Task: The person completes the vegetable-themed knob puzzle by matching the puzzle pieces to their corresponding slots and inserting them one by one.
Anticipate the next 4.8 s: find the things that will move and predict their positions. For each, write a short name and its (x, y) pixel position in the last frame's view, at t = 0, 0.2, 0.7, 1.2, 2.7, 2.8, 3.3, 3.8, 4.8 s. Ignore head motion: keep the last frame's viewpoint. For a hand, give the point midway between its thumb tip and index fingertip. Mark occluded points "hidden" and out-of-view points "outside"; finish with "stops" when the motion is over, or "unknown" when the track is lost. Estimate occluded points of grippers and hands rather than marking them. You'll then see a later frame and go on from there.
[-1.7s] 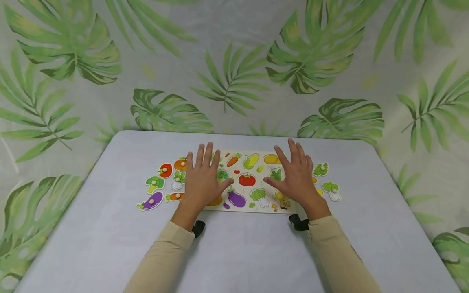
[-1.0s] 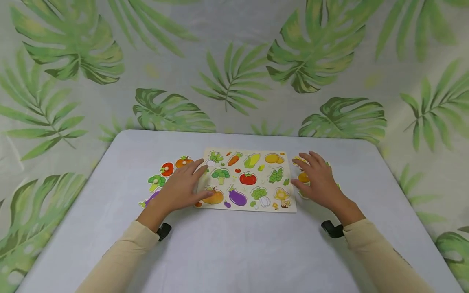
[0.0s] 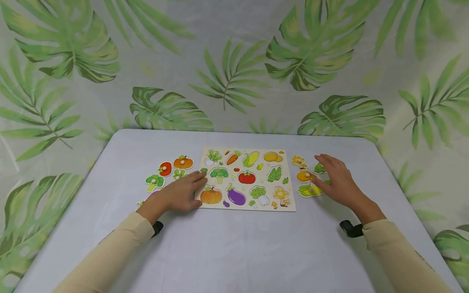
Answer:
green pea pod puzzle piece: (320, 168) (320, 168) (320, 168) (320, 168) (321, 167) (321, 167) (321, 167) (321, 165) (309, 157)
right hand: (316, 169) (315, 168) (319, 164) (320, 164) (323, 165) (324, 165) (323, 165) (324, 162) (312, 155)

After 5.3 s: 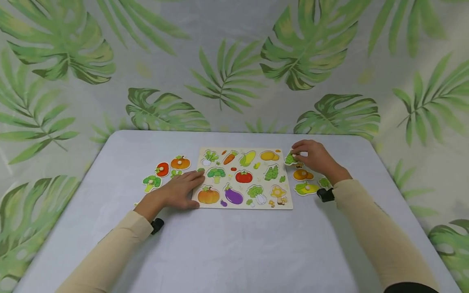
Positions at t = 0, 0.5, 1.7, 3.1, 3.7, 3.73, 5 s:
green pea pod puzzle piece: (292, 160) (282, 166) (273, 174) stops
right hand: (295, 156) (285, 164) (275, 172) (273, 173) (277, 168) (278, 168) (300, 157)

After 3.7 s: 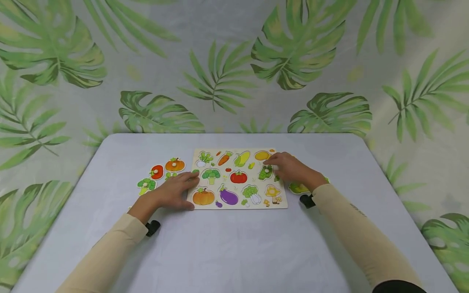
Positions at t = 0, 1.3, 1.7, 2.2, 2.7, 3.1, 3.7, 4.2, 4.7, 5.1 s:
yellow mushroom puzzle piece: (291, 160) (291, 160) (290, 159) (290, 158) (290, 159) (290, 158) (289, 154) (282, 162) (277, 179) (274, 192)
right hand: (273, 167) (294, 156) (292, 159) (291, 159) (292, 159) (292, 158) (290, 154) (283, 162) (278, 179) (276, 191)

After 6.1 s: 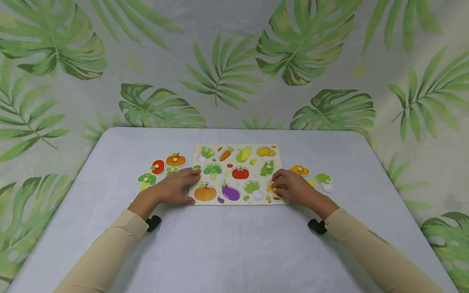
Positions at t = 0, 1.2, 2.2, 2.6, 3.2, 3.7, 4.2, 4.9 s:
right hand: (275, 190) (274, 191) (295, 174) (304, 170) (301, 169) (300, 170) (300, 169) (298, 161)

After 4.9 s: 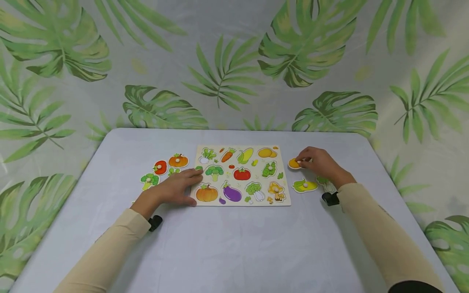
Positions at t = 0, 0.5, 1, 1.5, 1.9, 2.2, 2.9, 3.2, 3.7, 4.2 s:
orange-brown potato puzzle piece: (298, 164) (291, 156) (278, 153) (274, 152) (272, 152) (269, 152) stops
right hand: (300, 163) (292, 156) (281, 153) (277, 151) (275, 150) (272, 150) stops

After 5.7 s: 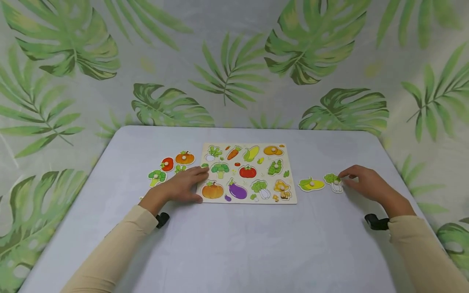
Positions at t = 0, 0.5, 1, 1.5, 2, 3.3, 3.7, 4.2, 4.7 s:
green and white cabbage puzzle piece: (334, 182) (333, 182) (333, 182) (330, 180) (325, 175) (301, 166) (283, 173) (264, 183) (262, 189)
right hand: (342, 179) (337, 182) (336, 183) (333, 180) (328, 175) (304, 167) (286, 174) (268, 184) (266, 189)

